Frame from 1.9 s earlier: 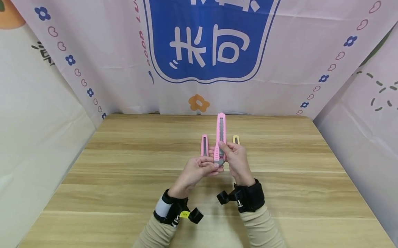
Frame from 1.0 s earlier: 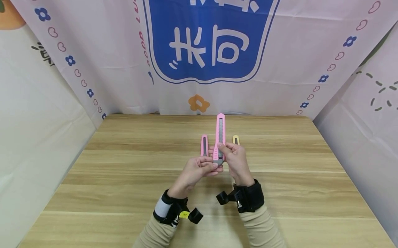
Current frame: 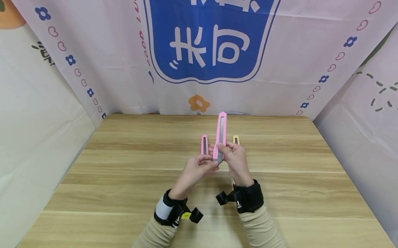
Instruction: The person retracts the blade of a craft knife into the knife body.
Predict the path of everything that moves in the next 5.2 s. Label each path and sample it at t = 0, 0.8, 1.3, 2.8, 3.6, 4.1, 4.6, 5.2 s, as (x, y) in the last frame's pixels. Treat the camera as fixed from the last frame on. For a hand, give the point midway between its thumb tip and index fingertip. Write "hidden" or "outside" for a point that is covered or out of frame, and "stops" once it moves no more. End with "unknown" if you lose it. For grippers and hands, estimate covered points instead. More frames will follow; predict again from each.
pink craft knife: (221, 138) (214, 139) (212, 140) (189, 139) (173, 147) (171, 151) stops
left hand: (211, 160) (208, 154) (206, 155) (184, 152) (168, 155) (166, 158) stops
right hand: (211, 143) (205, 146) (203, 146) (210, 142) (227, 137) (234, 136) (235, 136) (238, 136)

